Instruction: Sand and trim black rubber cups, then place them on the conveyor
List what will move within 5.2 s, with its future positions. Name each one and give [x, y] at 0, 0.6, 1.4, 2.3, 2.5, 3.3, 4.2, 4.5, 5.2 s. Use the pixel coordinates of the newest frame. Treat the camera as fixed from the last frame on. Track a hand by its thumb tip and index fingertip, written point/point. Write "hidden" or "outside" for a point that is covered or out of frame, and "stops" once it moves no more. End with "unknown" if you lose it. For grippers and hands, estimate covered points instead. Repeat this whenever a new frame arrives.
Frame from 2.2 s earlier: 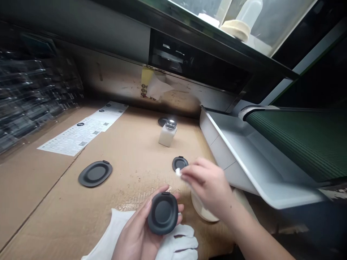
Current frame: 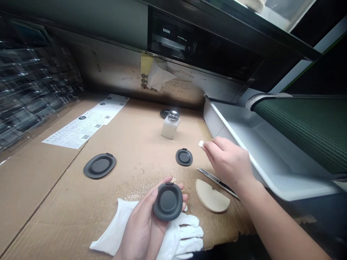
crumpled white cloth: [202, 144] [217, 163] stops
notched beige half-round sanding pad: [211, 197] [203, 193] [176, 207] [184, 207] [184, 206] [186, 200] [163, 221] [163, 220] [172, 215]
left hand: [159, 187]/[171, 179] [154, 187]/[170, 179] [154, 186]/[171, 182] [156, 185]/[170, 181] [157, 185]/[171, 181] [157, 186]/[171, 183] [155, 186]/[167, 179] [154, 186]/[168, 181] [157, 188]/[175, 185]
right hand: [207, 148]/[210, 152] [204, 194]/[199, 181] [181, 216]/[170, 207] [187, 207]/[175, 199] [186, 204]/[174, 199] [187, 198]/[176, 190] [171, 228]/[161, 221] [173, 225]/[163, 218] [175, 211]/[166, 214]

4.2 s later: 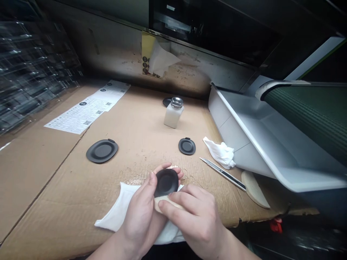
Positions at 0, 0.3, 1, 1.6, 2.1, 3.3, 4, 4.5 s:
black rubber cup: [166, 183] [166, 184] [169, 188] [165, 186] [164, 188] [167, 188] [166, 186] [164, 191]
notched beige half-round sanding pad: [164, 204] [165, 203] [173, 199] [168, 178] [176, 184] [162, 207] [162, 190] [163, 171]
left hand: [156, 172]/[169, 166] [155, 171]/[169, 167] [158, 174]/[177, 172] [150, 170]/[172, 166] [149, 170]/[170, 166] [148, 169]/[174, 168] [149, 170]/[173, 167] [149, 170]/[173, 172]
right hand: [172, 212]/[162, 204] [174, 209]/[164, 202] [176, 196]/[167, 198] [173, 188]/[166, 178] [181, 184]/[176, 171] [171, 216]/[161, 208] [170, 195]/[164, 186] [168, 184]/[160, 176]

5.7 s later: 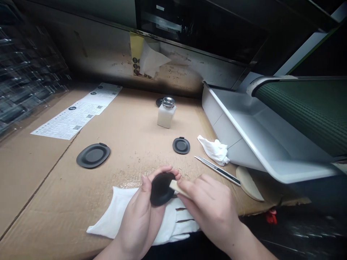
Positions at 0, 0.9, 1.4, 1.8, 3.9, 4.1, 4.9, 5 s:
black rubber cup: [163, 188] [162, 189] [164, 188] [183, 200] [109, 141] stops
black rubber cup: hidden hidden hidden hidden outside [216, 180] [158, 190] [158, 191]
crumpled white cloth: [214, 149] [214, 149] [214, 149] [214, 149] [214, 149] [214, 149] [174, 153] [158, 171]
notched beige half-round sanding pad: [178, 188] [198, 159] [193, 176] [204, 183] stops
left hand: [147, 173]/[169, 168] [152, 171]/[168, 167] [147, 170]/[166, 166] [174, 192]/[177, 174] unknown
right hand: [187, 192]/[180, 183] [205, 166]/[199, 160] [195, 181]/[191, 173] [191, 185]/[186, 185] outside [226, 216]/[223, 162] [181, 153]/[177, 154] [166, 170]/[161, 171]

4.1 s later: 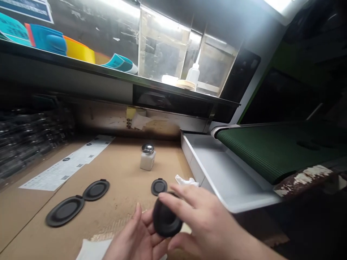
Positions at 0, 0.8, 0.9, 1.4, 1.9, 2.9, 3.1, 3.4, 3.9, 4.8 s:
black rubber cup: [167, 215] [129, 238] [129, 239] [131, 240] [133, 241] [132, 233] [133, 232] [128, 232] stops
crumpled white cloth: [187, 182] [147, 196] [130, 215] [138, 217] [132, 218] [185, 187] stops
silver and black utility knife: [193, 213] [193, 213] [193, 213] [193, 213] [193, 213] [182, 208] [184, 208] [182, 203] [129, 225] [125, 224]
left hand: [144, 205]/[165, 203] [125, 219]/[140, 211] [126, 219]/[139, 211] [125, 218]/[139, 210] [128, 217]/[141, 211] [121, 218]/[136, 208] [124, 219]/[137, 206] [122, 222]/[132, 211] [119, 220]/[132, 208] [121, 219]/[132, 208]
right hand: [168, 243]/[163, 198] [152, 196]/[150, 197] [137, 213]/[133, 216] [144, 215]/[149, 223] [132, 219]/[140, 224] [185, 212]/[184, 207] [188, 211]/[188, 208] [186, 208]/[187, 203] [141, 241]/[137, 222] [141, 238]/[136, 224]

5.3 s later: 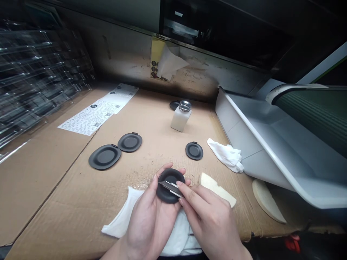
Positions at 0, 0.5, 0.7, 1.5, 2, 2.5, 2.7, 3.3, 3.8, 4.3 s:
black rubber cup: [171, 186] [173, 191] [176, 192] [177, 190] [178, 191] [178, 191] [176, 188] [173, 195] [176, 192] [179, 192]
notched beige half-round sanding pad: [217, 190] [217, 190] [212, 191] [190, 185] [193, 182] [189, 208] [178, 207] [176, 180] [188, 191] [191, 182]
silver and black utility knife: [175, 189] [230, 176] [244, 185] stops
left hand: [160, 175]/[169, 165] [157, 174]/[179, 174] [166, 179]/[182, 171] [167, 174]/[181, 171] [169, 174]/[182, 170] [167, 175]/[181, 173] [168, 176]/[181, 172] [163, 174]/[181, 177] [162, 174]/[181, 170] [167, 173]/[183, 172]
right hand: [185, 200]/[176, 184] [234, 180]/[228, 169] [213, 197]/[209, 178] [195, 185]/[185, 182] [195, 187]/[186, 182] [192, 213]/[181, 204] [183, 220]/[170, 207] [179, 184]/[171, 174] [189, 192]/[182, 178] [193, 190]/[185, 181]

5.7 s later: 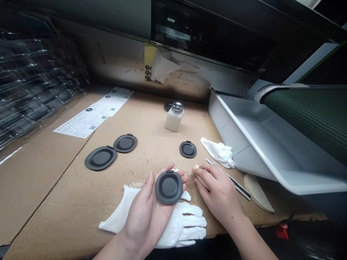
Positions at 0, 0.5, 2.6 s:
black rubber cup: [169, 187] [170, 189] [166, 146]
notched beige half-round sanding pad: [197, 172] [197, 178] [206, 188]
left hand: [158, 173]/[171, 166] [161, 175]/[172, 164] [105, 162]/[106, 140]
right hand: [200, 178]/[194, 172] [200, 185]/[195, 179] [232, 188]/[227, 180]

